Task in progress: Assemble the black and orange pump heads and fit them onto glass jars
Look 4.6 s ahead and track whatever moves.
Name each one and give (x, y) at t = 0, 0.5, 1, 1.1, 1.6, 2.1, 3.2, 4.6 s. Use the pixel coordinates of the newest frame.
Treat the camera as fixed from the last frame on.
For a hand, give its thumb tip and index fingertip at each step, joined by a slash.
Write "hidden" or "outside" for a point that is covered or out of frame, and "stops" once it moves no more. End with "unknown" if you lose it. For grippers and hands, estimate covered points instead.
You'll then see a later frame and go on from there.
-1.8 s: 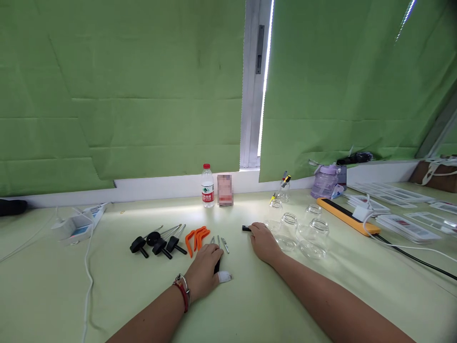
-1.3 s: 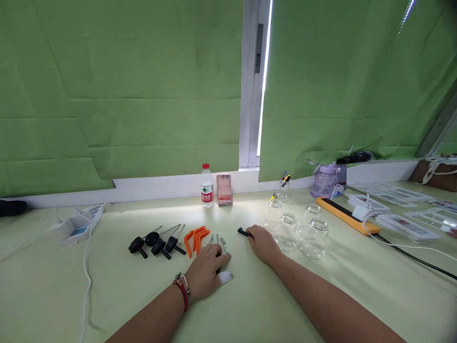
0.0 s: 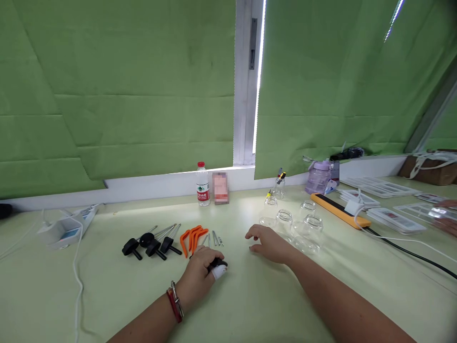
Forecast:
left hand: (224, 265)/(225, 262) (229, 272)/(225, 276) (230, 273)/(225, 278) (230, 273)/(225, 277) (225, 265)/(225, 263) (224, 268)/(227, 263) stops
right hand: (252, 247)/(245, 240) (248, 250)/(239, 250) (238, 252)/(234, 257) (238, 251)/(233, 256) (238, 244)/(230, 245) (244, 245)/(237, 245) (243, 232)/(239, 230) (254, 259)/(252, 260)

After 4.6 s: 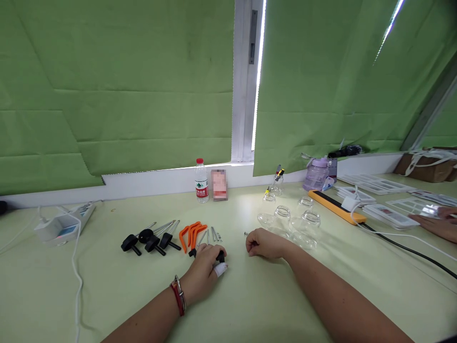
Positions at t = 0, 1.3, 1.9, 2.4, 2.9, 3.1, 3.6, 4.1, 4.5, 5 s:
bunch of black nozzles: (220, 256) (222, 258) (223, 258) (224, 258) (223, 259) (221, 258) (219, 257) (208, 259) (211, 261) (219, 265)
black nozzle: hidden hidden hidden hidden hidden (223, 257) (223, 255) (232, 261) (231, 263) (229, 265)
left hand: (224, 264)/(226, 261) (225, 265)/(227, 266) (225, 266)/(227, 268) (225, 266)/(224, 268) (226, 264)/(224, 268) (226, 264)/(225, 268) (225, 265)/(225, 262) (217, 278)/(217, 249) (223, 280)/(221, 251) (232, 287)/(228, 250)
right hand: (252, 254)/(250, 255) (236, 234)/(233, 236) (245, 237)/(235, 233) (228, 248)/(221, 241) (229, 254)/(221, 251) (227, 260)/(223, 260) (226, 261)/(224, 259) (229, 251)/(230, 250) stops

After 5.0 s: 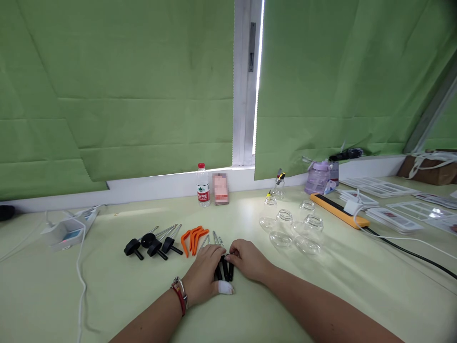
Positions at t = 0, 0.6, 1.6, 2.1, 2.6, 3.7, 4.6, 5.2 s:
black pump head with metal tube: (167, 245) (167, 245) (167, 245) (167, 245) (167, 245) hidden hidden (167, 234)
bunch of black nozzles: (221, 270) (219, 269) (217, 259) (230, 241) hidden hidden (231, 229) (240, 233)
left hand: (234, 293)/(229, 254) (230, 287)/(226, 251) (208, 248)/(211, 241) (200, 242)/(198, 229) (206, 248)/(203, 231) (199, 241)/(195, 228) (180, 238)/(180, 234) (169, 238)/(171, 225)
right hand: (229, 257)/(232, 256) (221, 271)/(218, 262) (222, 296)/(215, 259) (232, 266)/(227, 243) (230, 247)/(228, 228) unknown

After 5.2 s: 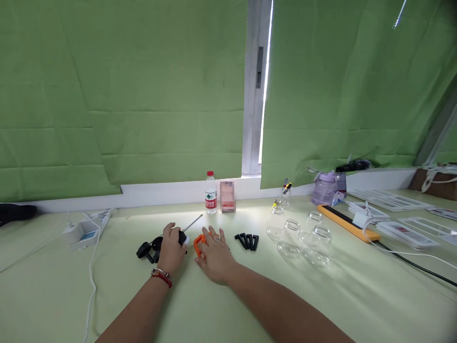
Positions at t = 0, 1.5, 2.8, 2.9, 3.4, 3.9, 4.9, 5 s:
black pump head with metal tube: (181, 237) (209, 252) (220, 261) (220, 261) (220, 263) (221, 264) (220, 266) (220, 268)
orange pump lever: (198, 243) (249, 239) (240, 252) (239, 253) (238, 254) (237, 256) (235, 258) (235, 259)
left hand: (181, 242)/(182, 230) (219, 255)/(216, 252) (231, 273)/(227, 254) (232, 273)/(227, 254) (231, 275)/(228, 257) (234, 277)/(229, 258) (234, 277)/(224, 262) (234, 278)/(224, 263)
right hand: (197, 259)/(200, 250) (254, 242)/(255, 251) (247, 256)/(245, 260) (247, 255)/(245, 260) (244, 257)/(244, 264) (243, 259)/(244, 265) stops

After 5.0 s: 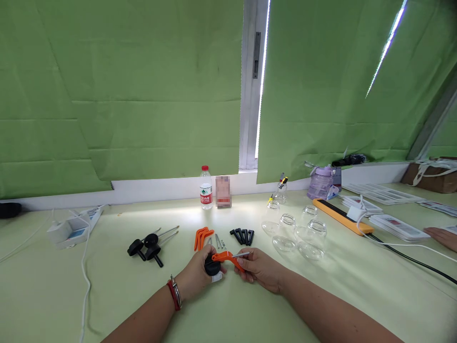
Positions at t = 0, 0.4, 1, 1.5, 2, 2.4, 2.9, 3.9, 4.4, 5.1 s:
black pump head with metal tube: (212, 265) (213, 265) (213, 266) (214, 268) (214, 268) (215, 269) (216, 277) (212, 270) (189, 242) (190, 245)
orange pump lever: (228, 256) (226, 258) (225, 258) (222, 259) (221, 259) (221, 261) (221, 268) (222, 261) (198, 234) (200, 236)
left hand: (227, 275)/(217, 260) (227, 276)/(218, 260) (229, 276)/(219, 261) (229, 275)/(219, 261) (226, 280)/(223, 256) (223, 284)/(225, 252) (220, 256)/(225, 255) (218, 253)/(222, 251) (191, 227)/(196, 228) (191, 230)/(197, 230)
right hand: (237, 258)/(239, 264) (235, 262)/(238, 266) (235, 262)/(238, 266) (234, 265)/(238, 267) (233, 266)/(236, 267) (233, 268)/(236, 268) (234, 266)/(235, 269) (231, 268)/(231, 266) (229, 266)/(222, 266) (214, 256)/(215, 258)

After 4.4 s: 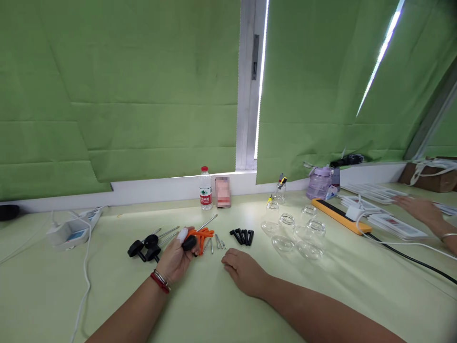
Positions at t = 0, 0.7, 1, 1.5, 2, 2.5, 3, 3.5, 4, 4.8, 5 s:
black pump head with metal tube: (189, 243) (190, 245) (192, 247) (201, 255) (202, 255) (201, 255) (209, 260) (217, 265) stops
orange pump lever: (198, 234) (200, 237) (202, 238) (209, 245) (211, 245) (210, 245) (217, 250) (218, 256) (218, 256) (214, 259) (213, 259)
small metal pin: (207, 245) (207, 245) hidden hidden hidden hidden hidden (216, 243) (216, 242) (213, 250) (213, 251)
left hand: (191, 228)/(196, 229) (191, 230)/(197, 231) (193, 233)/(200, 233) (201, 237)/(207, 239) (202, 236)/(208, 239) (201, 236)/(207, 239) (205, 238)/(214, 244) (213, 242)/(221, 256) (210, 242)/(223, 258) stops
right hand: (228, 266)/(221, 266) (214, 257)/(214, 259) (215, 265)/(215, 265) (213, 285)/(210, 285) (212, 287)/(212, 289) (213, 289)/(213, 292) (210, 294)/(209, 296) (217, 240)/(215, 239) (216, 238)/(215, 236) (214, 249)/(211, 251) (214, 250)/(210, 252)

